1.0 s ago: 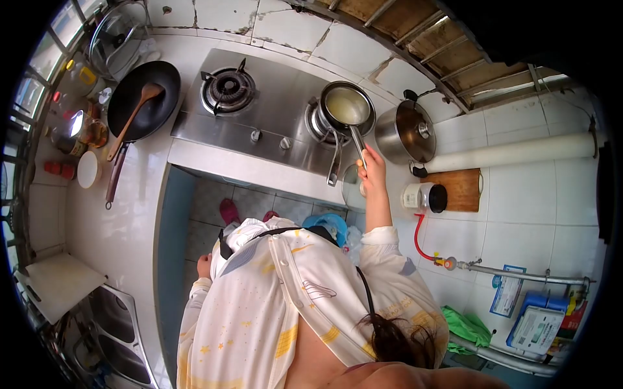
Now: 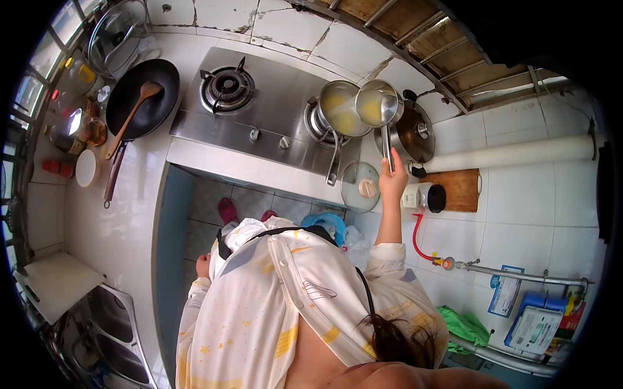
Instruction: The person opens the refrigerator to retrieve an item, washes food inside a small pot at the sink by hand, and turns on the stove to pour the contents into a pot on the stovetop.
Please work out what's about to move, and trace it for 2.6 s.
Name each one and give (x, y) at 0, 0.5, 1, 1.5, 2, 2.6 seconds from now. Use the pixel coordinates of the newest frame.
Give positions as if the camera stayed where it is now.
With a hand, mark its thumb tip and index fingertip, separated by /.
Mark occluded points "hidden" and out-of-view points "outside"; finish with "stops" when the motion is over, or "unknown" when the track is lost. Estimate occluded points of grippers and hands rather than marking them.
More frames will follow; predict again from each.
steel ladle: (378, 107) (377, 103) (366, 103) (346, 111) (349, 110) (373, 107)
right hand: (385, 160)/(393, 149) (385, 157)/(392, 146) (377, 156)/(383, 145) (362, 156)/(367, 144) (366, 153)/(366, 146) (382, 156)/(387, 147)

